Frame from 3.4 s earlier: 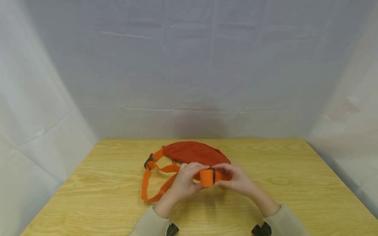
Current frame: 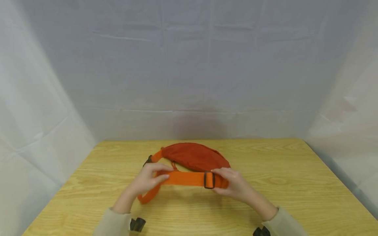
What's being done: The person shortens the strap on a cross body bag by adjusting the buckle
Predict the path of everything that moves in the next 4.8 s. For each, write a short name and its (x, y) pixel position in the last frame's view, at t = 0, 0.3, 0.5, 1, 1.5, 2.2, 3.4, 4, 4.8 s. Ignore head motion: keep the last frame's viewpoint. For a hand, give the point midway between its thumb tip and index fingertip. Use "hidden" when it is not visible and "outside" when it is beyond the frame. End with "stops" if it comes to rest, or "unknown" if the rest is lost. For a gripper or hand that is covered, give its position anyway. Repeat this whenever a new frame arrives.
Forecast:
left hand: (168, 171) (163, 171) (158, 170) (160, 172) (165, 173) (191, 173) (200, 177) (202, 179) (200, 177)

